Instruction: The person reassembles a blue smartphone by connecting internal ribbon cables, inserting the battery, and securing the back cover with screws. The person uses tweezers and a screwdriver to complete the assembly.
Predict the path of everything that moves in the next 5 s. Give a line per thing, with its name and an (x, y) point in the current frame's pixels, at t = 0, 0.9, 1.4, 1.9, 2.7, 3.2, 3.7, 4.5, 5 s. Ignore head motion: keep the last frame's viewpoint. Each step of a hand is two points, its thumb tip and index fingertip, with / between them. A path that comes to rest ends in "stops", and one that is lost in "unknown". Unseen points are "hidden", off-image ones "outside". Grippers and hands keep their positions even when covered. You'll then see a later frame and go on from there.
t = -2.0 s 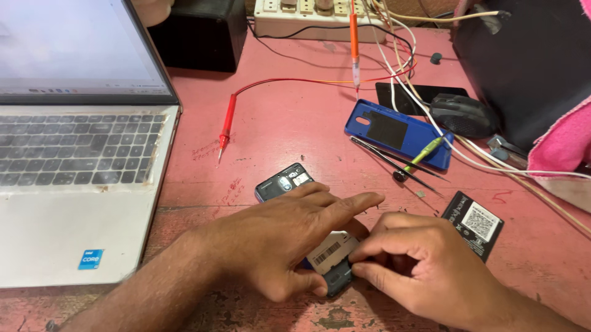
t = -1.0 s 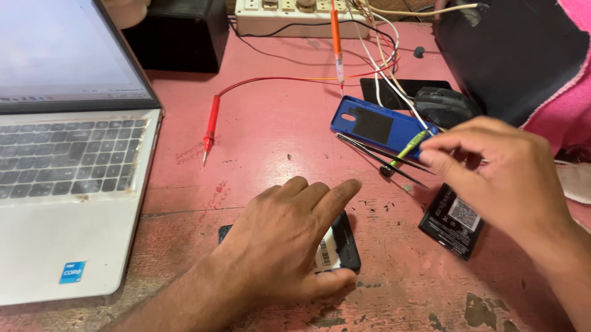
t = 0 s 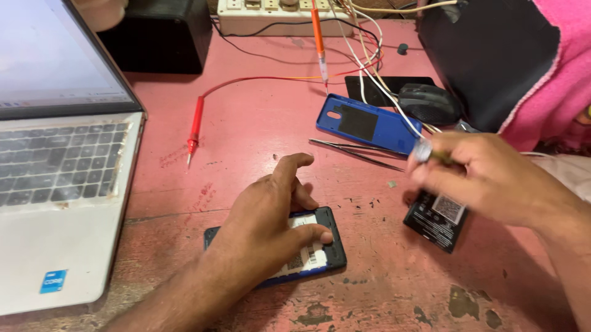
blue smartphone with open back: (276, 249) (282, 275) (281, 277) (284, 274) (283, 276) (283, 276) (279, 281) (275, 275) (278, 274)
green precision screwdriver: (440, 158) (417, 176) (387, 227) (388, 171) (375, 182) (362, 178) (338, 192) (332, 222) (335, 218)
black phone battery with QR label: (438, 216) (459, 229) (454, 224) stops
left hand: (329, 240)/(308, 160) (314, 233)/(324, 157) (336, 236)/(336, 232) (334, 234)/(335, 224) (336, 240)/(336, 231) (329, 230)/(332, 220) (294, 232)/(321, 226) (341, 295)/(310, 233) (342, 296)/(313, 238)
right hand: (420, 178)/(426, 178) (400, 197)/(414, 186) (351, 236)/(344, 223) (371, 187)/(381, 163) (348, 218)/(398, 142) (342, 207)/(385, 136) (329, 218)/(361, 152) (338, 234)/(328, 180) (332, 230)/(321, 169)

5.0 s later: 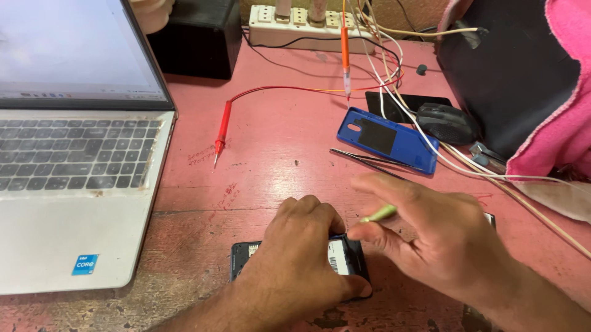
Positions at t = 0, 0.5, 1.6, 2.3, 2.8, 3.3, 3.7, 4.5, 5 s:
green precision screwdriver: (380, 214) (419, 177) (410, 200) (424, 203) (409, 205) (403, 212) (387, 224) (392, 244) (387, 250)
left hand: (361, 295)/(334, 239) (358, 293)/(332, 237) (360, 232)/(361, 235) (361, 242)/(359, 238) (353, 237)/(357, 229) (353, 250)/(360, 246) (332, 254)/(351, 255) (336, 313)/(340, 223) (338, 314)/(343, 227)
right hand: (357, 231)/(354, 172) (412, 187)/(417, 121) (374, 221)/(374, 179) (406, 227)/(455, 163) (402, 226)/(433, 162) (381, 243)/(427, 160) (367, 259)/(397, 188) (373, 268)/(382, 213) (373, 277)/(373, 205)

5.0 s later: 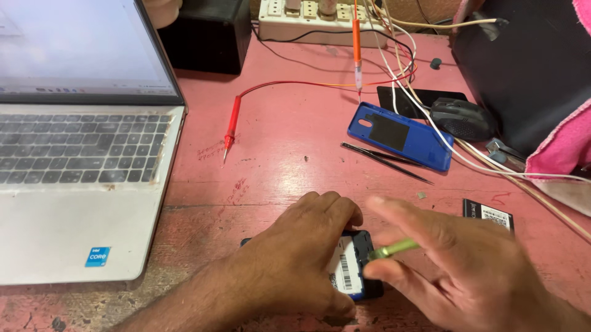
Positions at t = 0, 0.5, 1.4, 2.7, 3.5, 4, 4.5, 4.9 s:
green precision screwdriver: (395, 248) (399, 240) (457, 195) (417, 208) (459, 206) (440, 204) (406, 241) (405, 249)
left hand: (344, 312)/(351, 225) (342, 308)/(351, 226) (346, 311)/(356, 227) (369, 222)/(367, 212) (388, 260)/(389, 252) (369, 247)/(372, 238) (358, 281)/(371, 276) (363, 291)/(371, 287)
right hand: (381, 275)/(381, 203) (377, 264)/(374, 204) (435, 211)/(422, 199) (401, 222)/(379, 224) (431, 229)/(492, 156) (428, 226)/(468, 164) (388, 270)/(409, 205) (390, 280)/(407, 213)

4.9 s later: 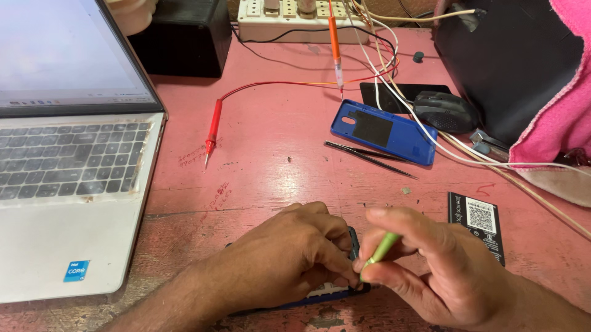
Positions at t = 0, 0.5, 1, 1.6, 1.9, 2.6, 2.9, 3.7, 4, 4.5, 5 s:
blue smartphone with open back: (297, 271) (297, 272) (294, 271) (299, 274) (299, 275) (302, 268) (304, 258) stops
green precision screwdriver: (382, 248) (365, 285) (380, 282) (384, 270) (388, 274) (441, 173) (441, 192) (397, 232) (395, 245) (392, 248) (390, 250)
left hand: (346, 292)/(354, 288) (341, 285)/(347, 281) (324, 313)/(338, 213) (327, 310)/(337, 224) (330, 314)/(338, 227) (319, 312)/(346, 246) (302, 304)/(342, 260) (271, 175)/(276, 157) (308, 215)/(306, 187) (327, 310)/(352, 249) (311, 330)/(352, 251)
right hand: (371, 280)/(381, 212) (382, 301)/(368, 263) (373, 304)/(364, 250) (378, 292)/(360, 215) (383, 298)/(373, 218) (410, 180)/(410, 163) (420, 204)/(419, 192) (378, 248)/(375, 231) (378, 266)/(375, 258) (378, 271)/(371, 262) (379, 271)/(371, 262)

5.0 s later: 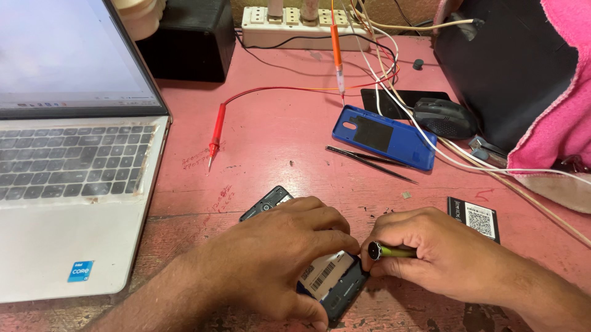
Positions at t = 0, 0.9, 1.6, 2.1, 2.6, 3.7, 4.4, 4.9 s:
green precision screwdriver: (392, 251) (428, 213) (401, 235) (404, 236) (391, 249) (398, 252) (399, 239) (435, 194)
left hand: (314, 330)/(354, 252) (319, 331)/(364, 270) (322, 331)/(368, 263) (323, 331)/(363, 268) (325, 331)/(365, 260) (337, 256)/(339, 207) (367, 213)/(367, 193) (358, 235)/(355, 172)
right hand: (380, 272)/(373, 263) (424, 205)/(415, 172) (401, 241)/(422, 227) (395, 252)/(419, 233) (368, 270)/(378, 227) (376, 273)/(367, 227) (383, 255)/(380, 184) (416, 201)/(457, 133)

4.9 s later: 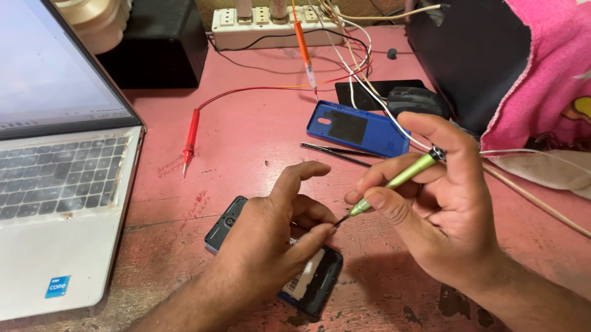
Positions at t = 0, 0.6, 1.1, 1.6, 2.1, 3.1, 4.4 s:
blue smartphone with open back: (274, 257) (274, 257) (268, 257) (270, 258) (270, 259) (255, 245) (248, 247)
green precision screwdriver: (393, 184) (374, 209) (353, 242) (350, 256) (352, 250) (351, 280) (405, 200)
left hand: (328, 230)/(323, 168) (331, 251)/(332, 175) (314, 279)/(341, 215) (295, 272)/(345, 224) (297, 274)/(346, 202) (317, 270)/(317, 210) (330, 244)/(333, 240)
right hand: (377, 193)/(408, 122) (362, 227)/(371, 156) (339, 271)/(334, 192) (339, 291)/(329, 211) (340, 285)/(333, 204) (338, 293)/(337, 278) (391, 208)/(428, 162)

